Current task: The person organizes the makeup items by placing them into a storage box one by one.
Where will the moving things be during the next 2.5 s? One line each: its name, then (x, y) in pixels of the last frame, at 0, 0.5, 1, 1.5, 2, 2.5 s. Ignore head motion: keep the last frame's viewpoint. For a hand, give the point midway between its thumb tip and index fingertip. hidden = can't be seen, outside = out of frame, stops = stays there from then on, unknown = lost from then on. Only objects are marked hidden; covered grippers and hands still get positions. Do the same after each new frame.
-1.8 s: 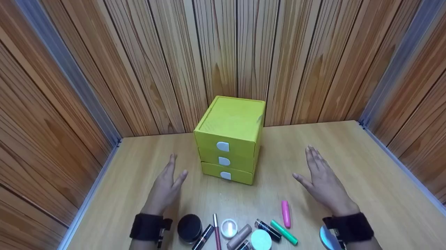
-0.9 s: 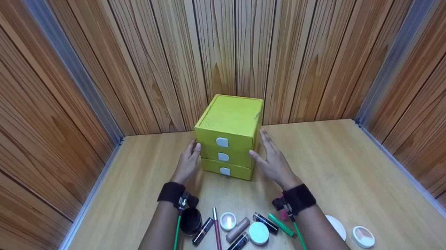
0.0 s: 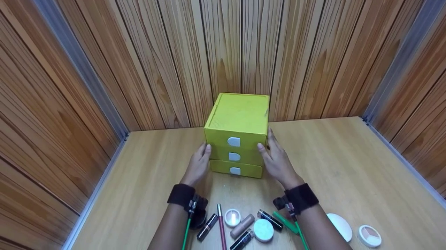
yellow three-drawer storage box: (238, 132) (246, 135) stops
yellow drawer with white handle: (236, 141) (236, 141) (236, 141) (236, 141) (236, 141) (245, 140)
left hand: (211, 143) (220, 150) (225, 153) stops
right hand: (268, 135) (281, 134) (285, 135) (289, 138) (265, 146) (259, 145)

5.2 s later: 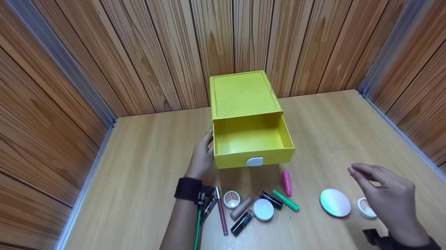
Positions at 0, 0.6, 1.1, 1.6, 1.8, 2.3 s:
small round white concealer palette: (367, 208) (364, 206) (363, 204) (343, 168) (329, 152) (290, 128)
right hand: (354, 170) (358, 205) (361, 206) (341, 167) (326, 151) (287, 130)

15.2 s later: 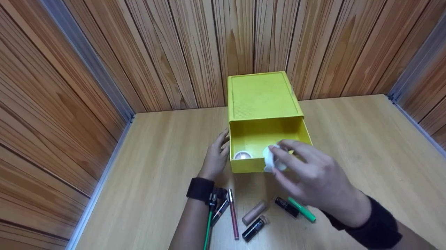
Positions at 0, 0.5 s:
small round white concealer palette: (273, 159) (296, 140)
right hand: (274, 159) (294, 139)

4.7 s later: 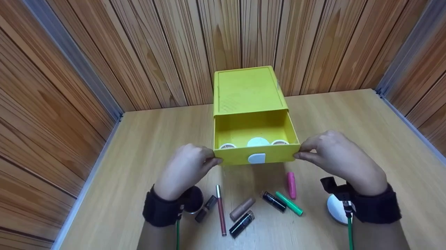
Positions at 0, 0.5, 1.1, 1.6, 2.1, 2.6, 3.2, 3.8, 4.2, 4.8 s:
yellow drawer with white handle: (256, 142) (254, 134) (253, 129) (252, 126) stops
left hand: (222, 165) (220, 149) (220, 138) (218, 134) (220, 132) (221, 132) (220, 129) (225, 140) stops
right hand: (298, 157) (292, 142) (289, 134) (290, 129) (289, 128) (287, 128) (270, 137) (257, 142) (258, 143) (258, 150)

